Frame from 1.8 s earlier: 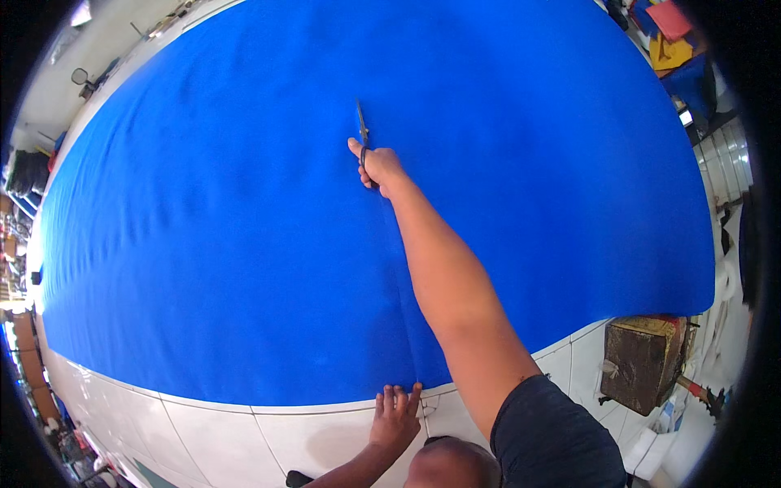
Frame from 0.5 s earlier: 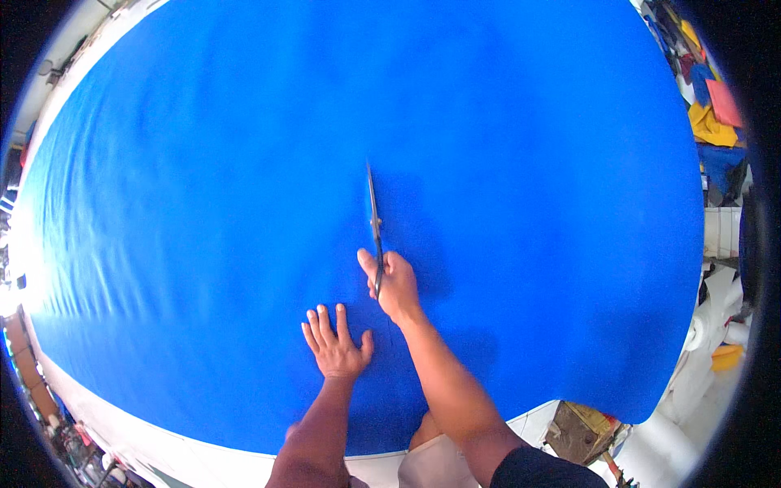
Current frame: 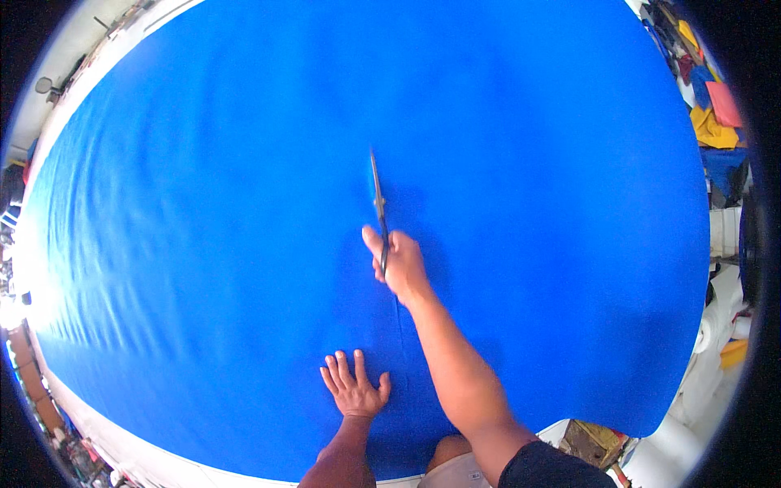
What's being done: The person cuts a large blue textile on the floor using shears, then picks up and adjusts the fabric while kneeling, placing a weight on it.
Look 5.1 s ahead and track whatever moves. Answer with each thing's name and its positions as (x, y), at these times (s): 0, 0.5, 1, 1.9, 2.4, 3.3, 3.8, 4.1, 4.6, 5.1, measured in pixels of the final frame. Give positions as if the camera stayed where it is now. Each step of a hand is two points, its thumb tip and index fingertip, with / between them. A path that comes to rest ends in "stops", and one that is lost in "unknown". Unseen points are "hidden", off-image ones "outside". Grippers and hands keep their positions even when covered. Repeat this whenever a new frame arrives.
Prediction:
large black-handled shears: (381, 212) (366, 121) (361, 91) outside outside outside outside (513, 202) (497, 250) (531, 485)
left hand: (384, 375)/(356, 352) (382, 370)/(356, 353) (322, 128)/(300, 110) (327, 133)/(304, 112) unknown
right hand: (366, 233)/(380, 257) (350, 148)/(364, 177) (353, 155)/(362, 187) (345, 56)/(357, 79) (343, 5)/(352, 23) outside outside/(353, 9) (492, 234)/(513, 228) (469, 280)/(506, 281) (494, 432)/(509, 427)

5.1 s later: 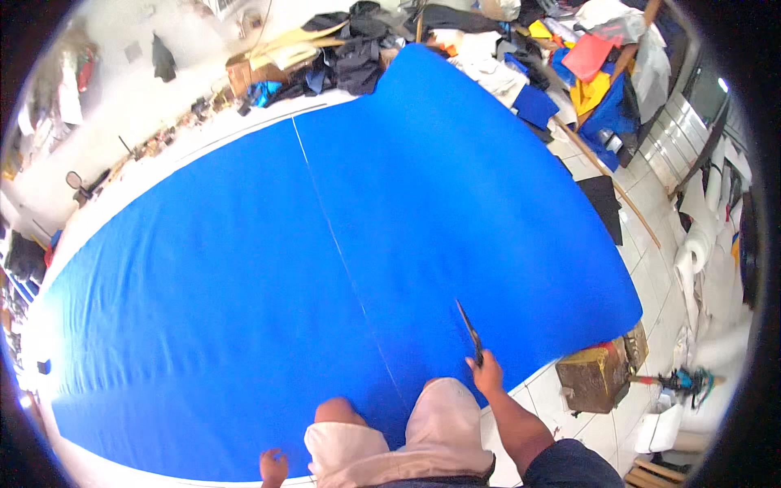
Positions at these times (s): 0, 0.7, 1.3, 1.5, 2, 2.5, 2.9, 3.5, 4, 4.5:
large black-handled shears: (473, 335) (498, 448) (484, 457) (484, 457) hidden hidden hidden hidden hidden hidden
large blue fabric sheet: (470, 220) (470, 220) (483, 254) (494, 222) (491, 209) (457, 147) (398, 98) (312, 116) (225, 186) (105, 254)
left hand: (286, 453)/(281, 450) (303, 467)/(296, 457) outside outside (598, 371)/(546, 331) (522, 446)/(483, 401) unknown
right hand: (468, 361)/(482, 358) (475, 461)/(480, 457) (493, 360)/(494, 367) (551, 331)/(537, 335) (580, 402)/(563, 392) (523, 247)/(516, 260) (480, 260)/(516, 255) (82, 387)/(101, 363) unknown

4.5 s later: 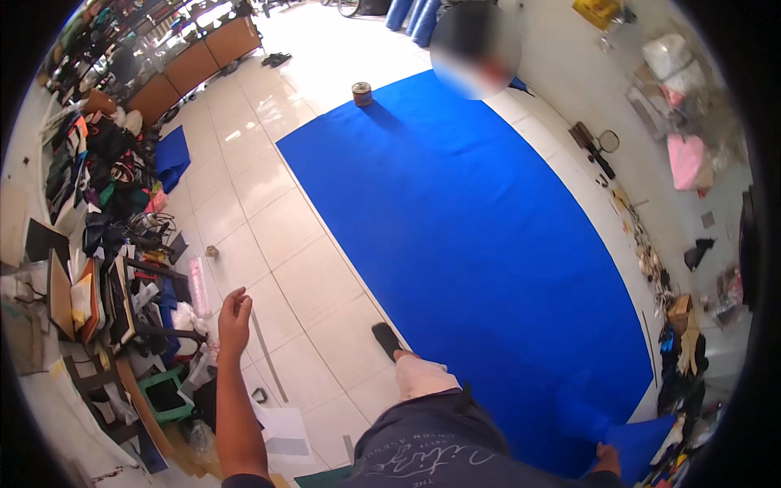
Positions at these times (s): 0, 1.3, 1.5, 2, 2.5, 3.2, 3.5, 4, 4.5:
large blue fabric sheet: (628, 442) (393, 78) (371, 35) outside outside outside outside outside (381, 59)
left hand: (249, 301)/(246, 293) (211, 133)/(209, 137) (232, 102)/(230, 104) (333, 7)/(338, 5) outside outside outside (385, 6)/(386, 6) (387, 65)/(387, 65)
right hand: (601, 438)/(606, 446) (371, 137)/(376, 157) (350, 103)/(351, 119) (323, 33)/(321, 40) outside outside outside (282, 30)/(281, 32) (291, 107)/(292, 111)

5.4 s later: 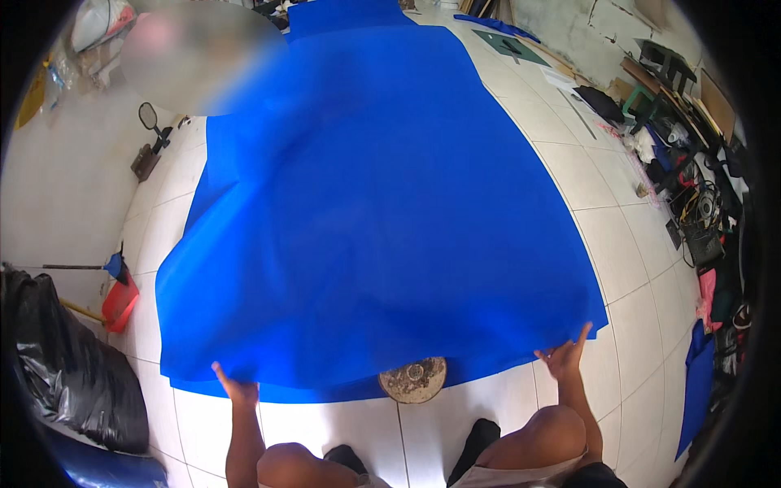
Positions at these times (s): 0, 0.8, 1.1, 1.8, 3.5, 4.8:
large blue fabric sheet: (378, 207) (301, 92) (393, 211) (389, 200) (434, 137) (429, 215)
left hand: (225, 360)/(242, 362) (125, 240)/(129, 236) (235, 344)/(235, 337) (250, 369)/(253, 367) unknown
right hand: (581, 322)/(558, 324) (626, 138)/(620, 128) (571, 304)/(565, 304) (564, 330)/(554, 332) (629, 147)/(616, 142) (577, 304)/(574, 310)

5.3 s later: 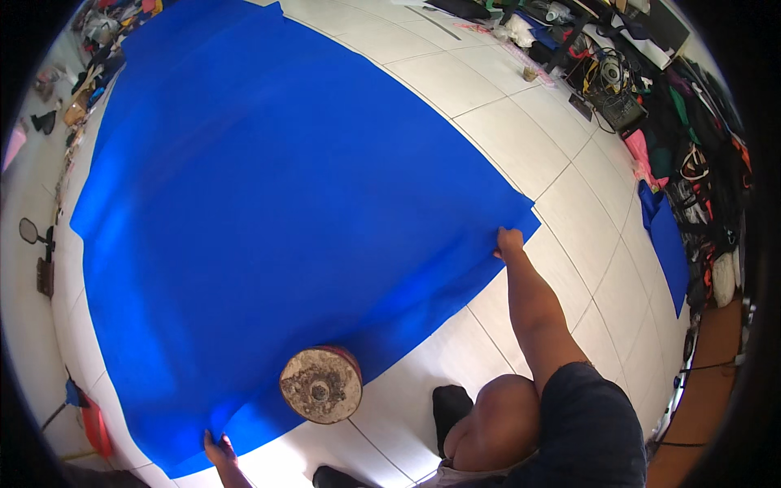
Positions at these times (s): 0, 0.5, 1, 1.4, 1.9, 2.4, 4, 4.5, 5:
large blue fabric sheet: (281, 207) (260, 269) (256, 302) (265, 289) (302, 227) (301, 209) (313, 216) (312, 221) (319, 218)
rusty red can weight: (321, 384) (317, 385) (354, 415) (370, 431) (380, 428) stops
left hand: (203, 430)/(205, 425) (210, 424)/(214, 420) (220, 422)/(224, 422) (225, 420)/(220, 421) (219, 419)/(213, 415) (202, 417)/(205, 420) (211, 417)/(207, 414) (212, 420)/(208, 417) (215, 426)/(211, 423)
right hand: (498, 227)/(506, 232) (333, 404)/(317, 376) (361, 428)/(355, 413) (395, 452)/(383, 433) (492, 243)/(498, 244) (490, 227)/(489, 236) (504, 246)/(509, 257) (503, 246)/(503, 263) (502, 247)/(504, 265)

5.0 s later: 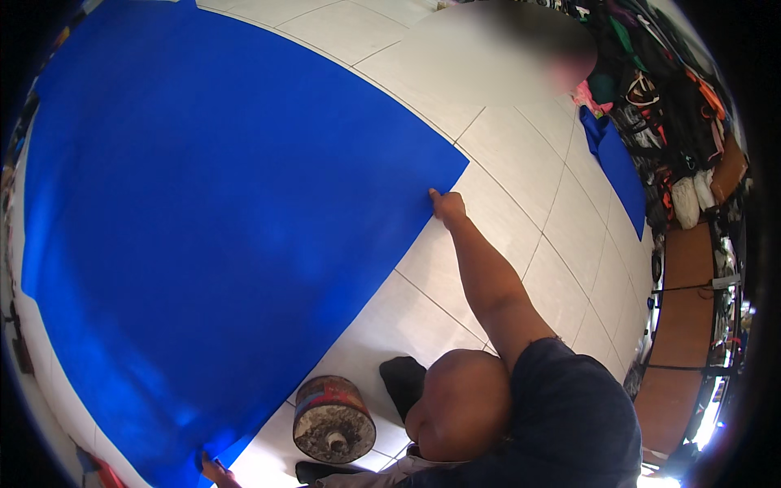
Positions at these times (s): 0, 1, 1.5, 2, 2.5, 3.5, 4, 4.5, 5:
large blue fabric sheet: (220, 207) (217, 297) (153, 339) (177, 360) (154, 347) (146, 343) (151, 342) (190, 336) (197, 265)
right hand: (429, 190)/(436, 209) (349, 298)/(354, 270) (349, 277)/(359, 259) (351, 285)/(360, 256) (364, 271)/(369, 241) (367, 265)/(373, 235) (374, 270)/(376, 244) (360, 291)/(361, 258) (353, 299)/(351, 270)

